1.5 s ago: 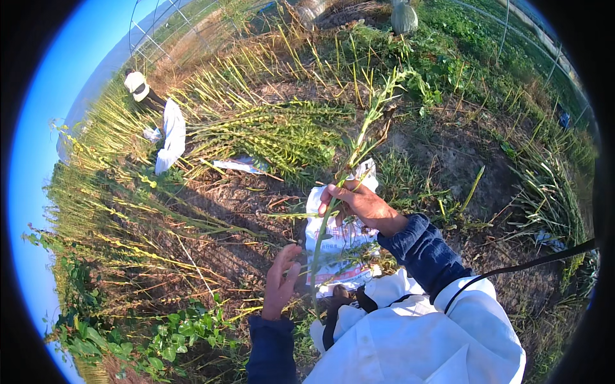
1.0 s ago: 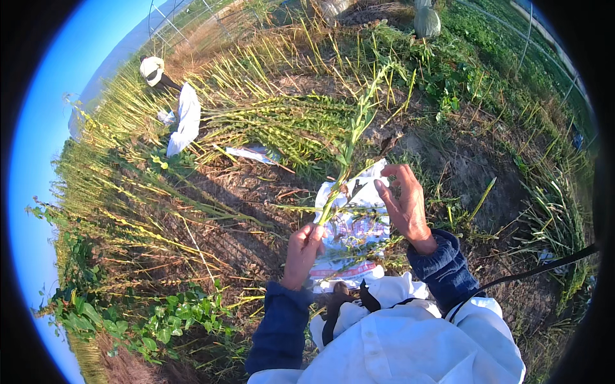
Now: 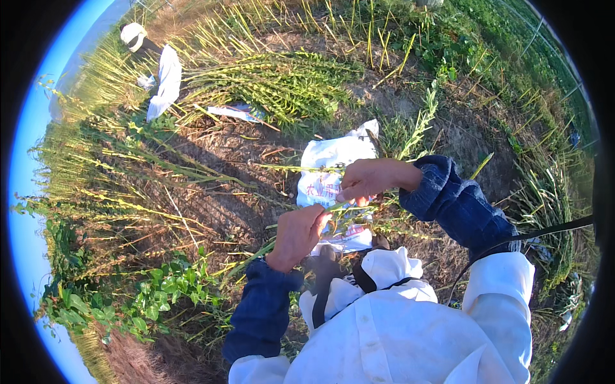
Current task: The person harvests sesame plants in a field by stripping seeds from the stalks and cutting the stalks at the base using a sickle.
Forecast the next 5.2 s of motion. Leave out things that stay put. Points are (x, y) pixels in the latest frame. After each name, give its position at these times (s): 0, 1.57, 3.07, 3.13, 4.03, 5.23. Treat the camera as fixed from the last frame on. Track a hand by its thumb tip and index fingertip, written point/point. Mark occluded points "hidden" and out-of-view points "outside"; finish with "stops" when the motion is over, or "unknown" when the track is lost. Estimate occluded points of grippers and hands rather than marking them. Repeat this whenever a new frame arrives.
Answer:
thick green sesame stalk: (360, 195) (332, 128) (328, 214) stops
long yellow-green sesame stalk: hidden hidden (315, 238) (315, 238) (315, 238) (293, 246)
left hand: (328, 216)/(321, 218) (289, 196)/(293, 208) (387, 216)/(398, 211) (384, 221)/(391, 213) outside (362, 319)/(360, 318)
right hand: (343, 198)/(357, 199) (357, 149)/(349, 131) (403, 212)/(403, 224) (388, 218)/(389, 229) (327, 306)/(325, 299) (335, 229)/(335, 224)

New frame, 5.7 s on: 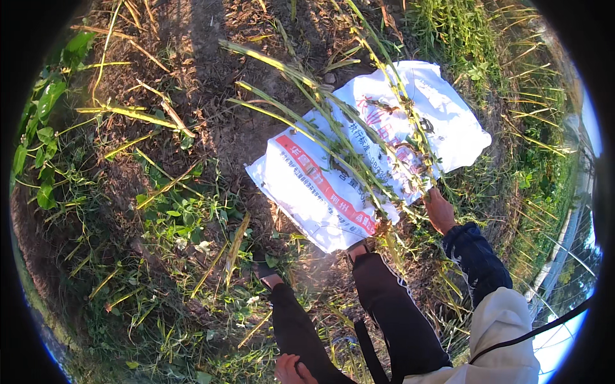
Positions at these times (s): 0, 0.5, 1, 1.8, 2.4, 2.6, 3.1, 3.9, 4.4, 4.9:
long yellow-green sesame stalk: (346, 110) (405, 93) (408, 110) stops
thin green sesame stalk: (332, 156) (332, 156) (332, 156) (332, 156) (332, 156) (332, 156) (371, 153) (402, 125) (402, 125) hidden
straight green sesame stalk: (342, 133) (342, 133) (342, 133) (396, 127) (417, 126) (425, 114) (405, 115) (405, 115) (405, 115) hidden
sesame stalk with brown and green pods: (322, 96) (322, 96) (322, 96) (377, 72) (365, 101) (365, 101) (365, 101) (371, 97) (451, 19) hidden
left hand: (301, 363)/(297, 358) (300, 360)/(296, 356) (296, 359)/(293, 355) (297, 354)/(294, 350) (299, 355)/(295, 350) (300, 354)/(297, 350) (301, 353)/(297, 349) (299, 354)/(294, 349) (428, 250)/(415, 219) unknown
right hand: (423, 199)/(427, 191) (433, 182)/(437, 174) (379, 170)/(384, 154) (397, 180)/(396, 164) (411, 155)/(411, 148) (418, 120)/(420, 113) (386, 176)/(387, 172) (378, 136)/(386, 124) (457, 179)/(463, 158) (546, 249)/(557, 216)

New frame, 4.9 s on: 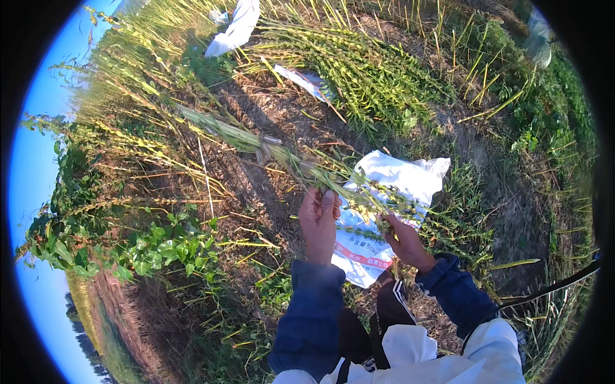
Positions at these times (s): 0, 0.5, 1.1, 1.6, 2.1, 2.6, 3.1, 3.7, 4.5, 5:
sesame stalk with brown and green pods: (303, 168) (347, 174) (413, 172) (445, 151) (439, 169) (433, 191) (420, 186) (402, 207) (414, 220) (387, 219)
left hand: (331, 193)/(333, 193) (363, 209)/(364, 194) (409, 228)/(407, 229) (334, 252)/(340, 261) (360, 239)/(356, 233) (427, 205)/(428, 198) (408, 237)/(414, 226) (359, 179)/(348, 144) (376, 198)/(366, 189) (367, 208)/(355, 195)
right hand: (385, 235)/(383, 217) (366, 201)/(361, 183) (404, 188)/(411, 184) (428, 169)/(429, 169) (423, 188)/(428, 186) (415, 204)/(421, 200) (400, 212)/(407, 196) (404, 223)/(399, 222) (444, 227)/(437, 230) (464, 201)/(454, 208)

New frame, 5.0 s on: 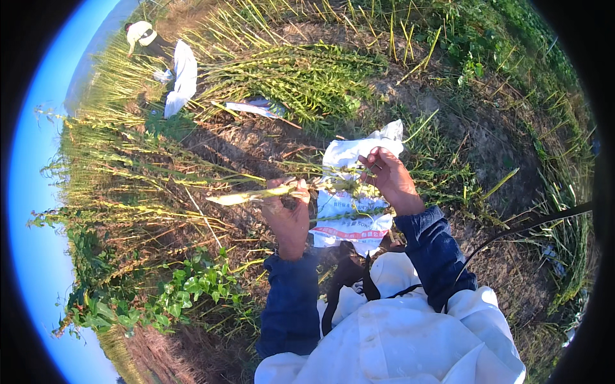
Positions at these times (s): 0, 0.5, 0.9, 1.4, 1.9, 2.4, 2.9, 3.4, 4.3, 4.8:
sesame stalk with brown and green pods: (312, 186) (300, 186) (294, 204) (286, 212) (296, 208) (292, 211) (285, 228) (291, 225) (289, 232) (285, 234)
left hand: (299, 185)/(286, 179) (276, 183)/(272, 177) (282, 206)/(277, 196) (252, 216)/(248, 212) (245, 214)/(246, 215) (249, 214)/(247, 211) (257, 236)/(255, 234) (236, 245)/(243, 243) (249, 247)/(250, 244) (242, 252)/(243, 250)
right hand: (382, 149)/(376, 158) (339, 236)/(329, 218) (320, 196)/(327, 205) (351, 168)/(351, 176) (399, 172)/(389, 181) (332, 272)/(329, 264) (336, 209)/(336, 210) (370, 184)/(376, 194) (350, 220)/(343, 217) (348, 205)/(347, 205)

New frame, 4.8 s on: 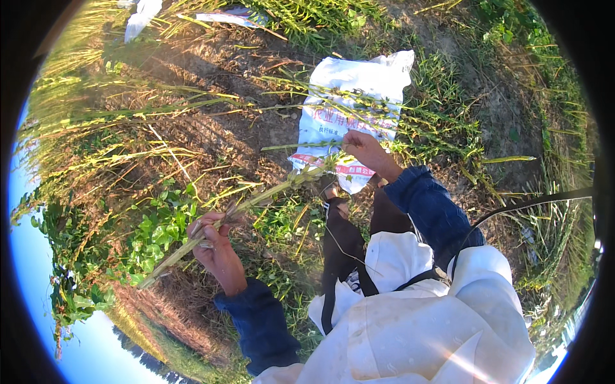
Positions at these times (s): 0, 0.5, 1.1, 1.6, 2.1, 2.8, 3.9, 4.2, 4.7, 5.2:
sesame stalk with brown and green pods: (267, 194) (274, 182) (282, 186) (274, 181) (278, 200) (275, 195) (268, 148) (267, 152) (262, 177) (266, 200)
curly leafy vine: hidden hidden hidden hidden hidden hidden hidden hidden (335, 153) (341, 116)
left hand: (209, 226)/(211, 220) (212, 211)/(214, 205) (221, 216)/(222, 210) (217, 211)/(222, 204) (231, 234)/(232, 226) (229, 228)/(235, 222) (203, 162)/(213, 161) (204, 169)/(212, 166) (213, 198)/(221, 194) (224, 227)/(225, 224)
right hand: (348, 146)/(347, 146) (372, 125)/(378, 137) (382, 111)/(385, 116) (351, 204)/(344, 197) (350, 190)/(350, 184) (364, 140)/(354, 139) (309, 265)/(299, 258) (274, 306)/(272, 302) (332, 166)/(337, 161) (339, 89)/(339, 105)

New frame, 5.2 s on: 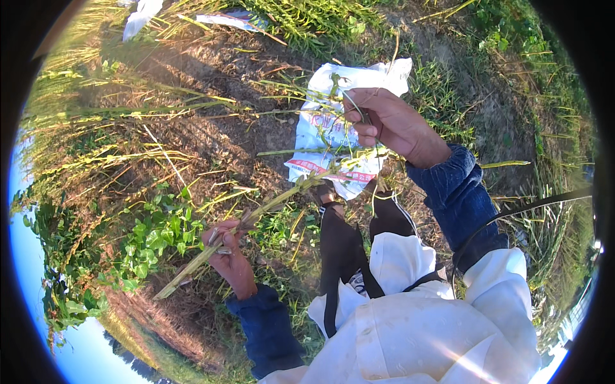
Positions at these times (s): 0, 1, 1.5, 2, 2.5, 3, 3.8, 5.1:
sesame stalk with brown and green pods: (271, 204) (283, 206) (256, 195) (185, 169) (161, 114) (209, 85) (200, 151) (209, 127)
curly leafy vine: (351, 120) (361, 127) (338, 120) (301, 110) (323, 118) (411, 117) (346, 153) (483, 206)
left hand: (227, 232)/(228, 228) (230, 238)/(230, 231) (183, 225)/(187, 213) (69, 278)/(61, 231) (223, 176)/(209, 148) (287, 125)/(298, 114) (253, 160)/(267, 156) (173, 128)/(188, 121)
right hand: (350, 93)/(349, 109) (375, 119)/(373, 113) (355, 178)/(346, 157) (324, 181)/(318, 159) (314, 175)/(317, 152) (353, 149)/(346, 139) (362, 145)/(352, 153) (449, 218)/(434, 200)

